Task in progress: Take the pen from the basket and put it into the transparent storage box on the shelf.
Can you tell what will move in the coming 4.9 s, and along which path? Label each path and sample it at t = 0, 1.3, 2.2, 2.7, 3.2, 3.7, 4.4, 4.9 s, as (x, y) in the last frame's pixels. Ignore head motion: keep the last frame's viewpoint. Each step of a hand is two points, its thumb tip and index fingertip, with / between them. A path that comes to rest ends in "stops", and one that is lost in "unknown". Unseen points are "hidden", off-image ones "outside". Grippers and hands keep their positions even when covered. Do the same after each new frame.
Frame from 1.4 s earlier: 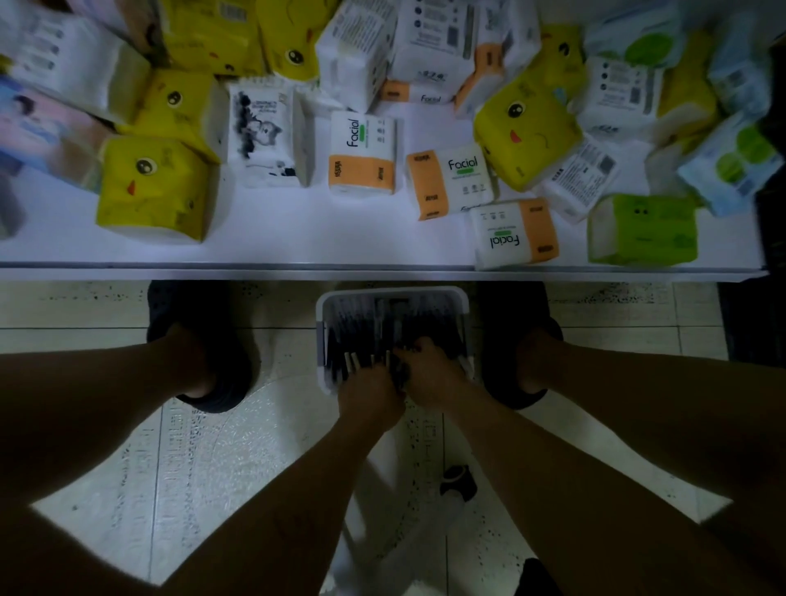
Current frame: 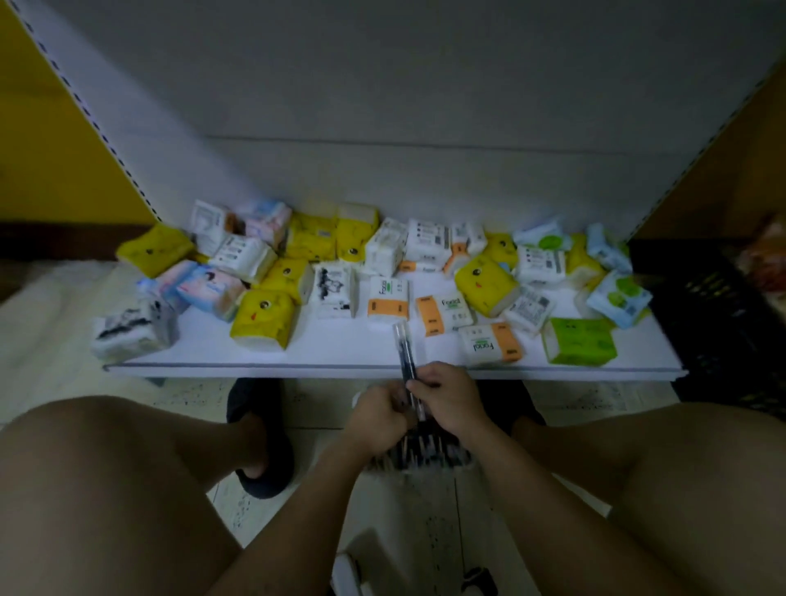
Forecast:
black pen with clear cap: (402, 362) outside outside outside outside hidden hidden hidden
black pen with clear cap: (413, 372) outside outside outside outside hidden hidden hidden
left hand: (413, 416)/(408, 412) outside unknown
right hand: (408, 385)/(413, 387) outside outside outside outside outside (395, 302)/(397, 251) (408, 426)/(417, 408)

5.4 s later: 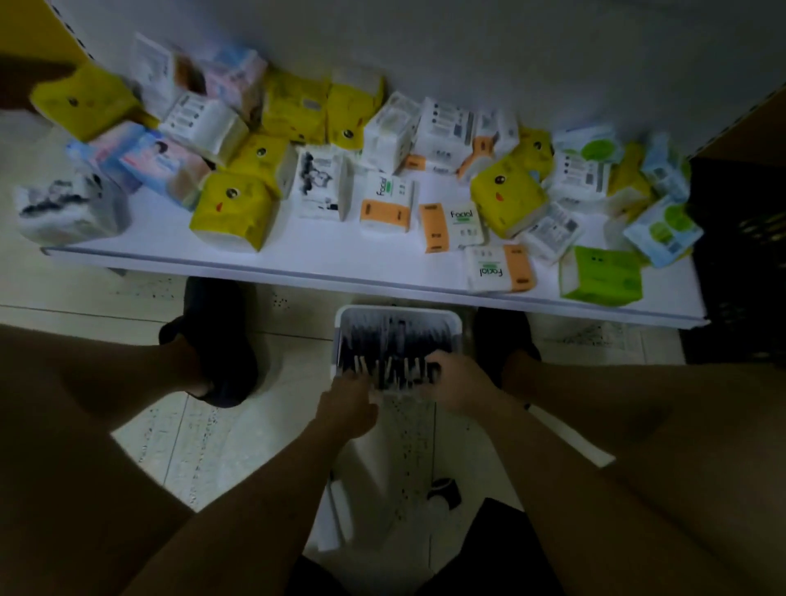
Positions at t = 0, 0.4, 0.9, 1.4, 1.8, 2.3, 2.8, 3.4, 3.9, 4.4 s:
black pen with clear cap: hidden hidden hidden hidden hidden hidden (365, 329) (350, 278) hidden hidden
black pen with clear cap: hidden hidden hidden hidden hidden hidden (402, 347) (407, 279) outside hidden
left hand: (376, 405)/(371, 384) (371, 383)/(365, 368) (364, 375)/(361, 374) (369, 371)/(358, 337) (373, 380)/(368, 360) (357, 361)/(367, 356) (369, 346)/(375, 341) (382, 312)/(322, 205) unknown
right hand: (414, 385)/(426, 369) (429, 381)/(433, 383) (404, 394)/(402, 376) (396, 379)/(400, 390) (402, 369)/(406, 370) (404, 366)/(398, 374) (398, 372)/(394, 361) (391, 297)/(437, 199) unknown

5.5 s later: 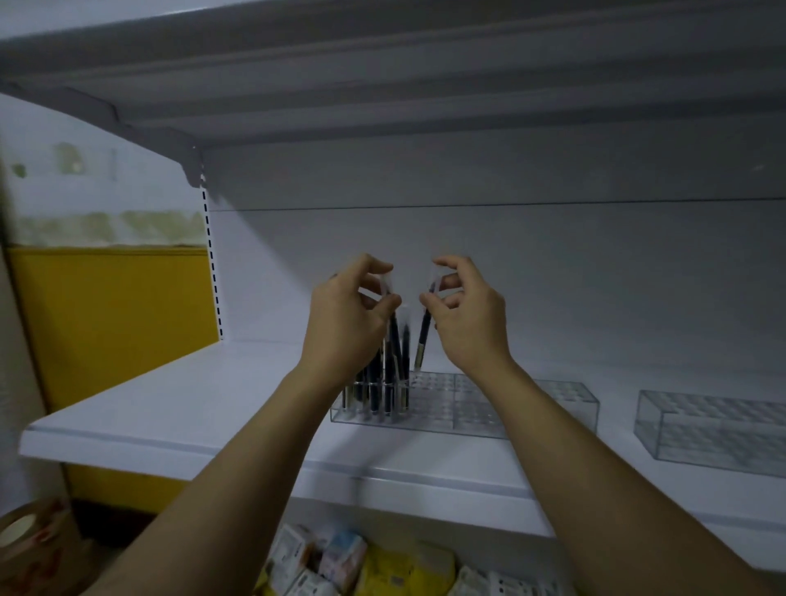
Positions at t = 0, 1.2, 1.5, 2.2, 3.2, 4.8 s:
black pen with clear cap: (393, 329) (403, 356) (403, 361) hidden hidden hidden
black pen with clear cap: (426, 322) (420, 355) (418, 360) hidden hidden hidden
left hand: (399, 292)/(392, 269) (403, 300)/(401, 286) (403, 318)/(406, 294) (437, 569)/(424, 488) outside outside
right hand: (424, 288)/(434, 256) (432, 355)/(420, 293) (418, 369)/(418, 290) (458, 555)/(472, 449) outside outside

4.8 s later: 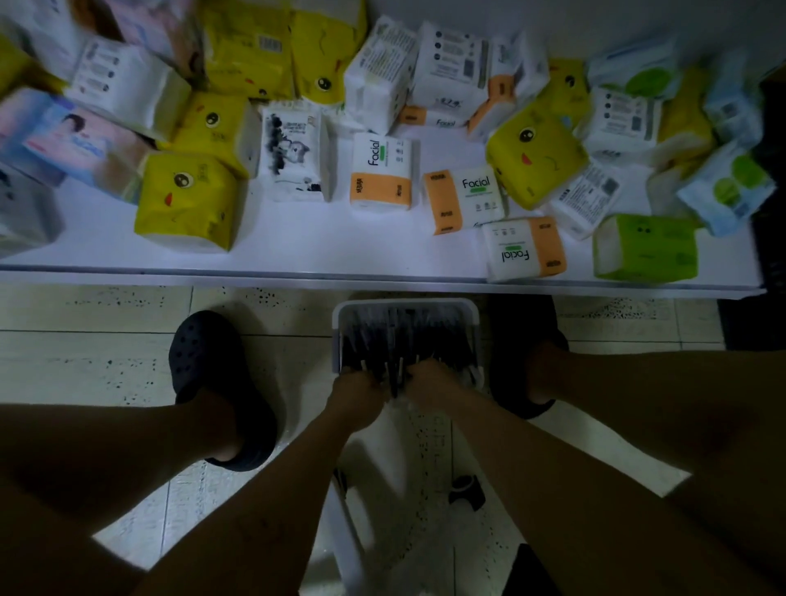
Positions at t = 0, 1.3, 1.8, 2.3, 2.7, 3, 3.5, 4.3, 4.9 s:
black pen with clear cap: hidden (374, 343) (390, 324) (368, 263) hidden hidden hidden hidden hidden
black pen with clear cap: hidden (422, 339) (436, 281) (439, 56) hidden hidden hidden hidden hidden
left hand: (376, 385)/(378, 394) (377, 389)/(386, 373) (372, 374)/(386, 382) (335, 283)/(373, 224) unknown
right hand: (409, 383)/(410, 386) (431, 387)/(431, 391) (404, 330)/(413, 342) (383, 272)/(378, 294) unknown

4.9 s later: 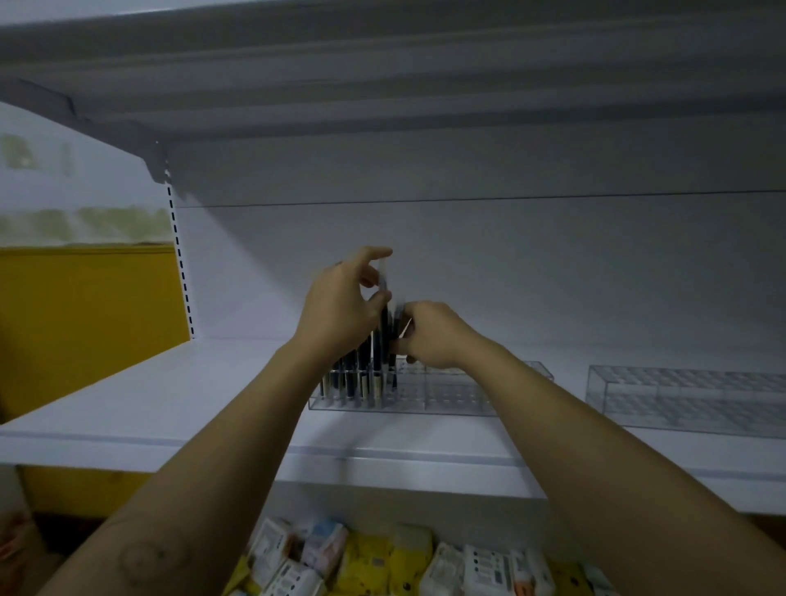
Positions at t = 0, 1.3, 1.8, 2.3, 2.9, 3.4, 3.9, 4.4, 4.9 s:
black pen with clear cap: (384, 316) (384, 317) (387, 353) hidden hidden hidden hidden hidden hidden
left hand: (388, 288)/(388, 245) (388, 290)/(385, 251) (385, 332)/(389, 287) (389, 403)/(387, 352) outside outside outside outside outside
right hand: (386, 345)/(393, 335) (415, 337)/(410, 307) (420, 352)/(416, 372) (419, 397)/(420, 361) outside outside outside outside outside

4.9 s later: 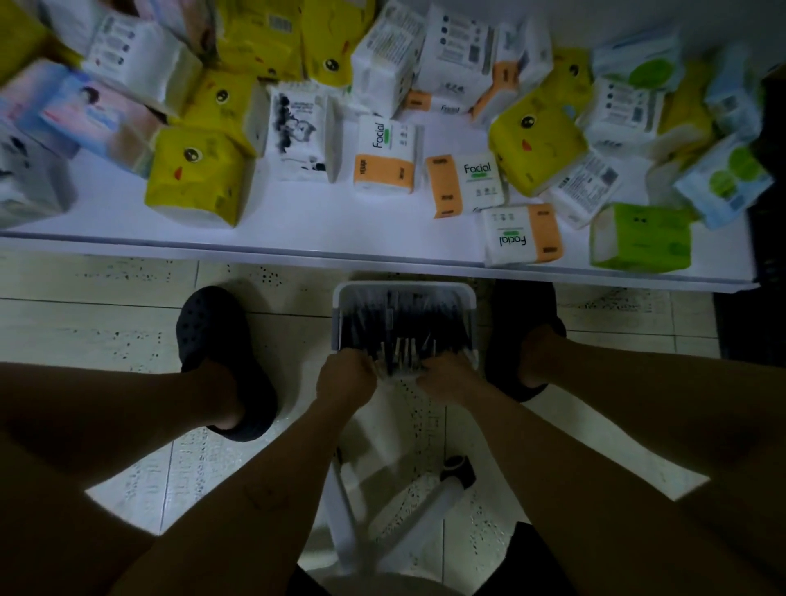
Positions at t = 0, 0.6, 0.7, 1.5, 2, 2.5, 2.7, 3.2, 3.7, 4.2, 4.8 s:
black pen with clear cap: hidden (371, 331) (375, 327) (369, 338) (335, 290) hidden hidden hidden hidden hidden hidden
black pen with clear cap: hidden hidden hidden (425, 323) (427, 270) hidden hidden hidden hidden hidden hidden
left hand: (365, 373)/(368, 375) (371, 368)/(375, 342) (372, 356)/(378, 337) (367, 353)/(381, 359) (340, 305)/(341, 279) unknown
right hand: (422, 376)/(424, 385) (419, 367)/(419, 366) (426, 358)/(425, 360) (444, 355)/(436, 360) (457, 295)/(412, 323) unknown

